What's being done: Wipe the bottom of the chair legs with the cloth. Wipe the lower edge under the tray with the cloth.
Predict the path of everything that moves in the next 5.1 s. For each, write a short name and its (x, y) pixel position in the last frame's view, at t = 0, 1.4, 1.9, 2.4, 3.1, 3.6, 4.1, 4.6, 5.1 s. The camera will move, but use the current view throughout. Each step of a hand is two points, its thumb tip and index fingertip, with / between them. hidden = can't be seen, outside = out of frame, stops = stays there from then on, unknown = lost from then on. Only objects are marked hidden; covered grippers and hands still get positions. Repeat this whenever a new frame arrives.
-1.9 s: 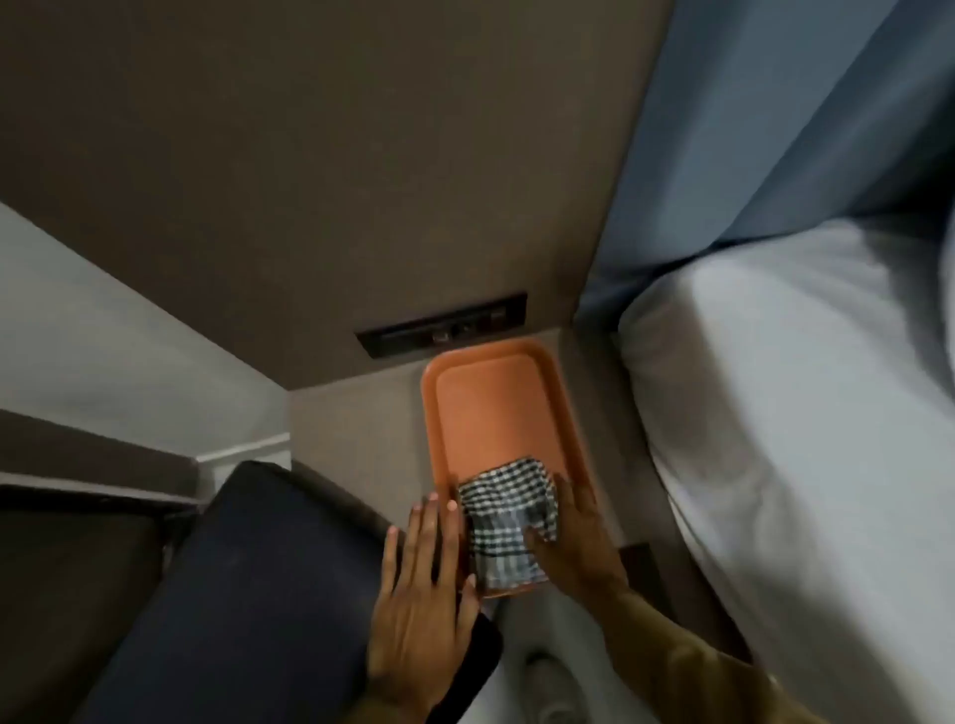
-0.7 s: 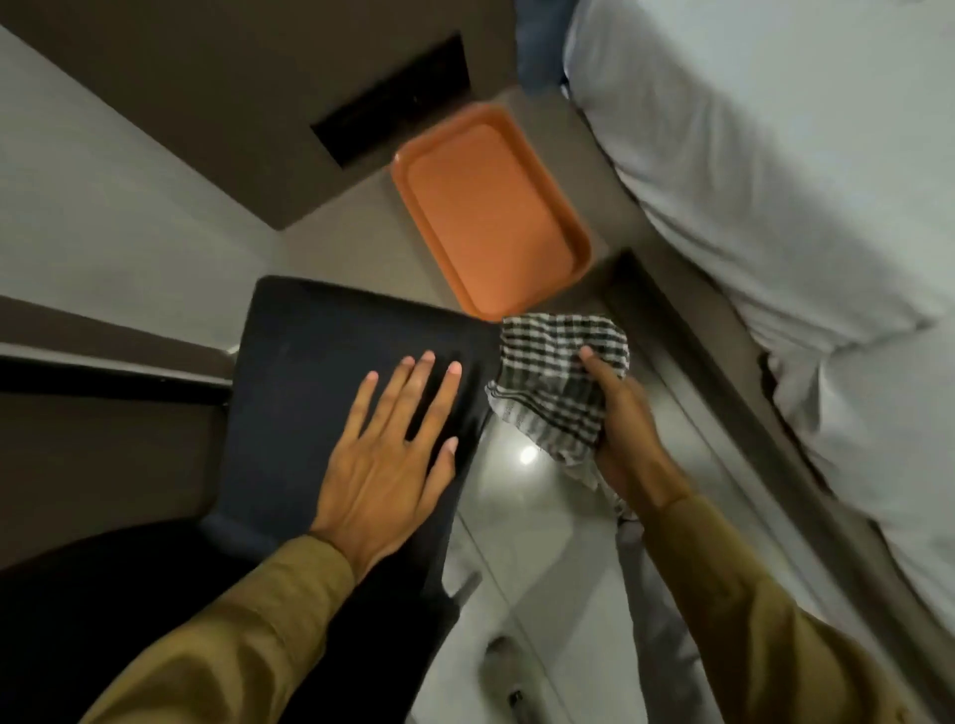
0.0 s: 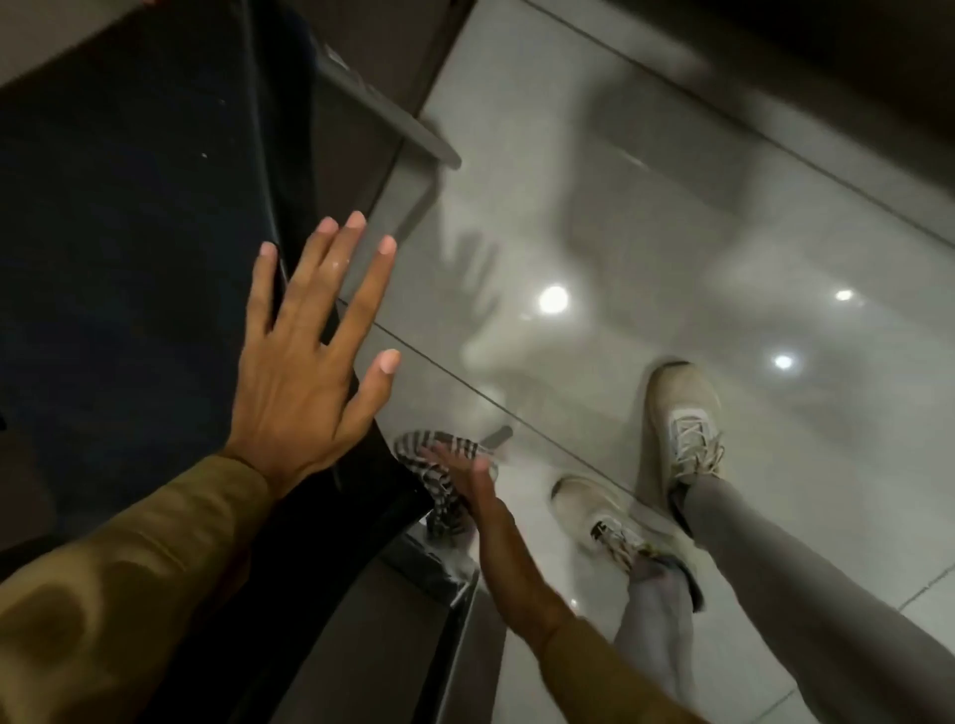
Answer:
black and white checkered cloth: (437, 475) hidden hidden (437, 454) (463, 434) (458, 440) (441, 444) (448, 458) (477, 110)
left hand: (393, 330)/(373, 238) (372, 307)/(322, 207) (372, 307)/(322, 207) (370, 310)/(323, 209) (365, 311)/(331, 215) (369, 310)/(332, 215) (365, 310)/(334, 216) (379, 320)/(344, 214) outside

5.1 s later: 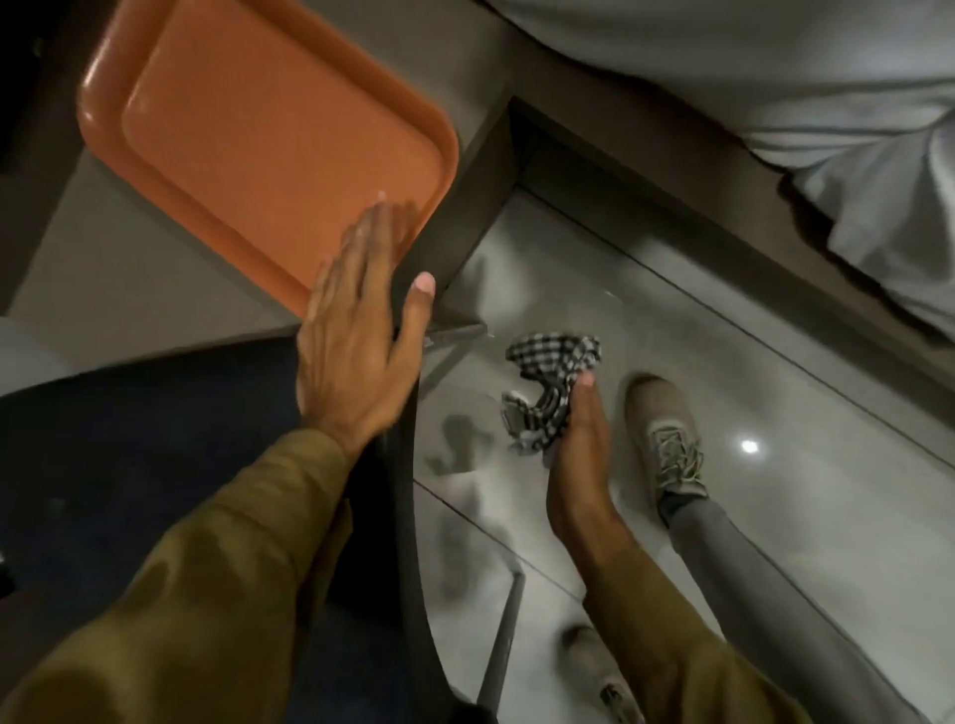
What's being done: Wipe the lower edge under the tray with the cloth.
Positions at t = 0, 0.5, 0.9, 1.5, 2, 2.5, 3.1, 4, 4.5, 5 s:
black and white checkered cloth: (549, 384) (429, 308) (427, 306) (420, 310) (420, 307) (439, 318) (439, 317) (424, 312) (420, 307) (431, 308)
left hand: (412, 278)/(376, 199) (415, 281)/(392, 222) (419, 275)/(383, 220) (410, 273)/(358, 219) (423, 279)/(367, 222) (420, 281)/(355, 218) (422, 275)/(367, 220) (423, 276)/(365, 216) (427, 274)/(370, 225) (426, 275)/(372, 230)
right hand: (582, 377)/(552, 359) (445, 313)/(435, 298) (423, 318)/(424, 275) (425, 320)/(423, 305) (429, 317)/(423, 293) (459, 306)/(435, 312) (456, 304)/(450, 294) (448, 307)/(450, 282) (423, 318)/(427, 281) (451, 295)/(445, 276)

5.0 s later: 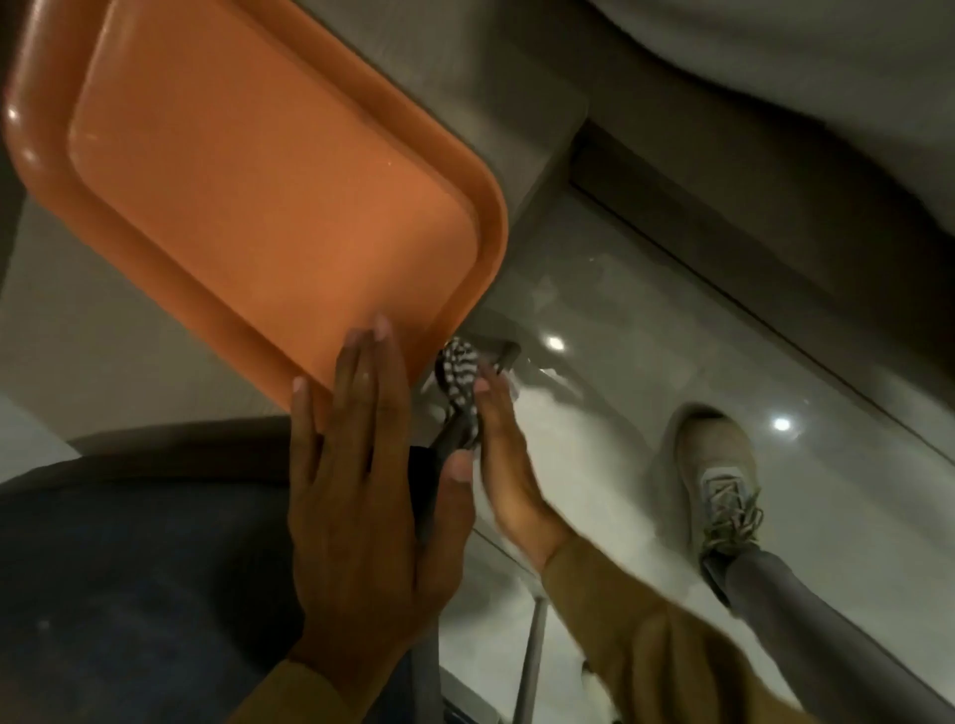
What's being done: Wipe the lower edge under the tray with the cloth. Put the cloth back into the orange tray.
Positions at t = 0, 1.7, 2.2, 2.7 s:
black and white checkered cloth: (460, 379) (186, 415) (283, 284) (320, 292)
left hand: (459, 441)/(386, 345) (7, 401)/(118, 359) (269, 350)/(215, 320) (371, 339)/(256, 286)
right hand: (484, 369)/(477, 334) (134, 263)/(177, 260) (364, 258)/(337, 234) (367, 270)/(329, 234)

